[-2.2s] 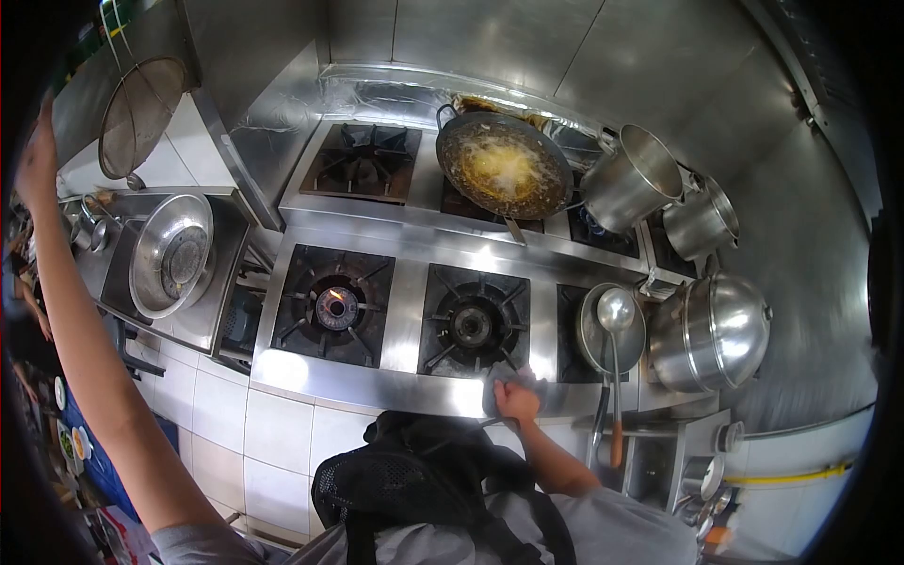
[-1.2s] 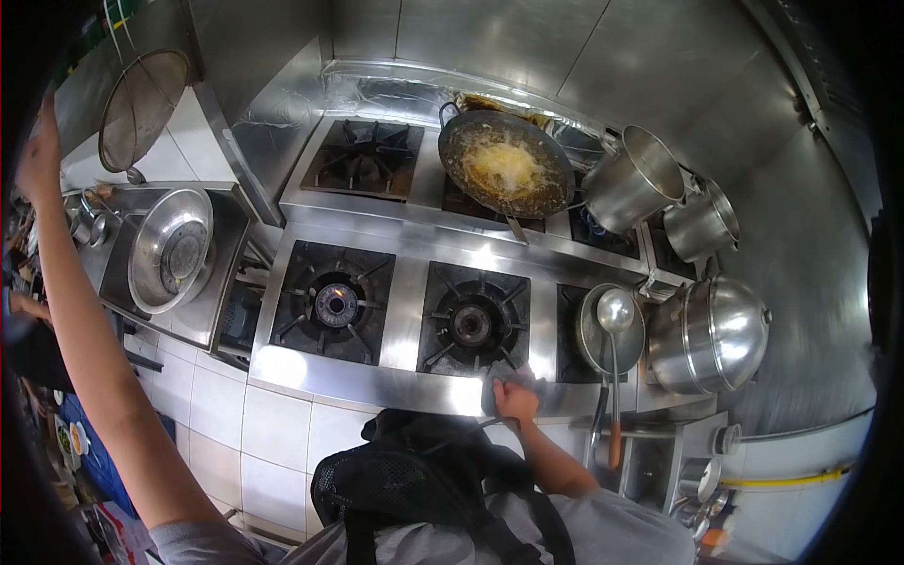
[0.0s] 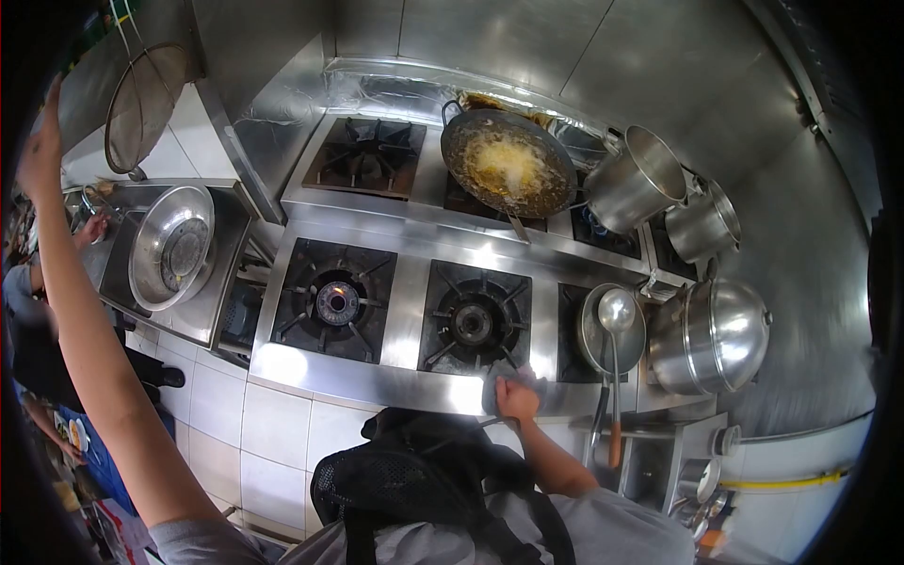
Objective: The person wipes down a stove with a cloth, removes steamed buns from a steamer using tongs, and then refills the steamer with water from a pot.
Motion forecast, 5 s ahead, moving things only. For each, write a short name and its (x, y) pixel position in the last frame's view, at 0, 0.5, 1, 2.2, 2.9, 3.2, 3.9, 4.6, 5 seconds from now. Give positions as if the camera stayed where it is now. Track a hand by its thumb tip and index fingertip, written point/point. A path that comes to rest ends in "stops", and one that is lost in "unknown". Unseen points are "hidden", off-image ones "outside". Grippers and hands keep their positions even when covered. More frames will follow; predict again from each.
right hand: (499, 380)/(505, 392) (499, 379)/(505, 392) (500, 379)/(506, 392) (499, 375)/(506, 384) (500, 376)/(506, 386) (500, 377)/(505, 387) (500, 375)/(506, 386) (486, 406)/(505, 400) (487, 400)/(504, 394)

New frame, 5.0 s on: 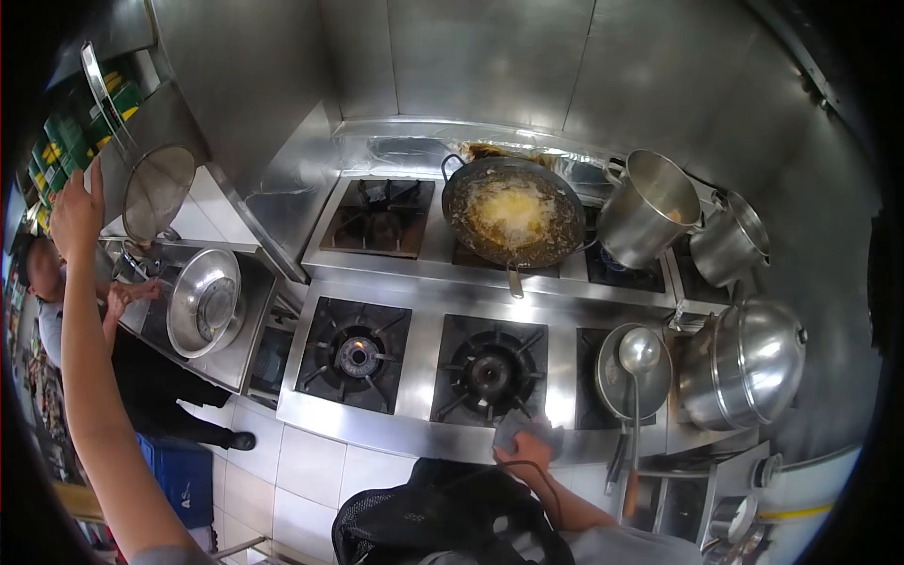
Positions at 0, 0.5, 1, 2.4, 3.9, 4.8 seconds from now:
right hand: (497, 450)/(516, 444) (498, 449)/(516, 444) (498, 449)/(515, 444) (497, 445)/(514, 439) (497, 444)/(515, 438) (520, 263)/(504, 275)

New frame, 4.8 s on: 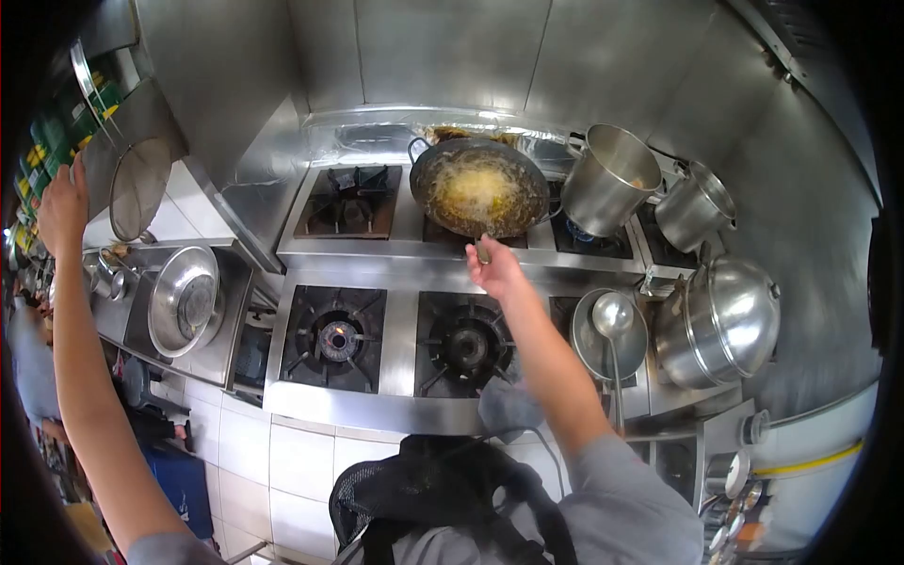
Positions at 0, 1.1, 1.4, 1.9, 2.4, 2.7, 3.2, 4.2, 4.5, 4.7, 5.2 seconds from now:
wire skimmer with metal handle: (476, 195) (472, 196) (471, 196) (475, 193) (490, 191) (498, 190) (491, 183) (463, 184) (461, 189) (463, 192) (477, 189)
left hand: (75, 162)/(64, 178) (71, 174)/(65, 154) (78, 166)/(65, 164) (76, 163)/(64, 174) stops
right hand: (487, 233)/(473, 244) (495, 249)/(486, 252) (497, 249)/(488, 252) (501, 241)/(493, 245) (509, 234)/(502, 239) (510, 231)/(506, 236) (495, 227)/(493, 230) (480, 228)/(475, 233) (486, 236)/(479, 242) (491, 238)/(482, 244) (495, 227)/(488, 233)

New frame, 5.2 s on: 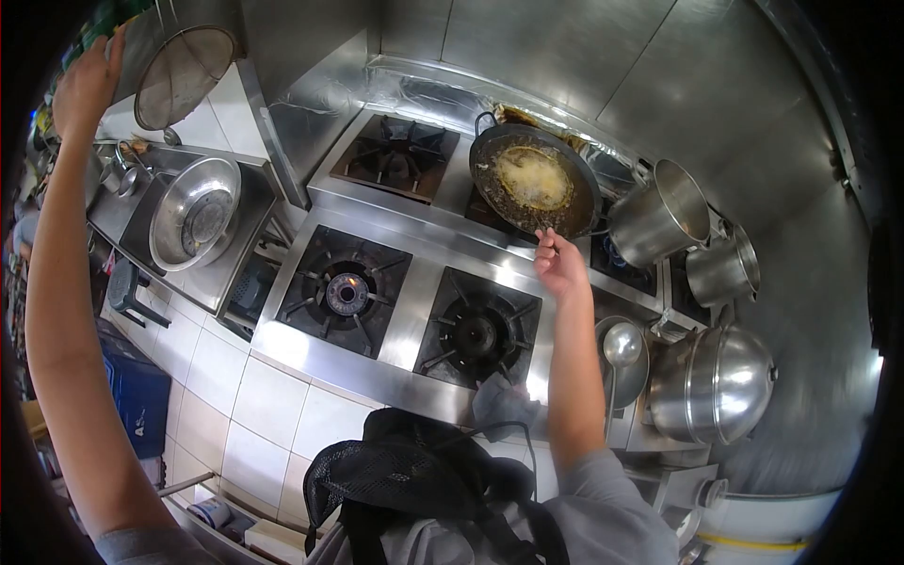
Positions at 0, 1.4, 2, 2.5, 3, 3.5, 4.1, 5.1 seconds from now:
left hand: (119, 36)/(101, 45) (117, 37)/(99, 49) (119, 36)/(100, 46) (117, 41)/(101, 45) (95, 62)/(109, 28) unknown
right hand: (551, 228)/(541, 231) (551, 233)/(542, 232) (555, 243)/(546, 242) (582, 282)/(539, 290) (494, 402)/(504, 416) (500, 401)/(503, 415) stops

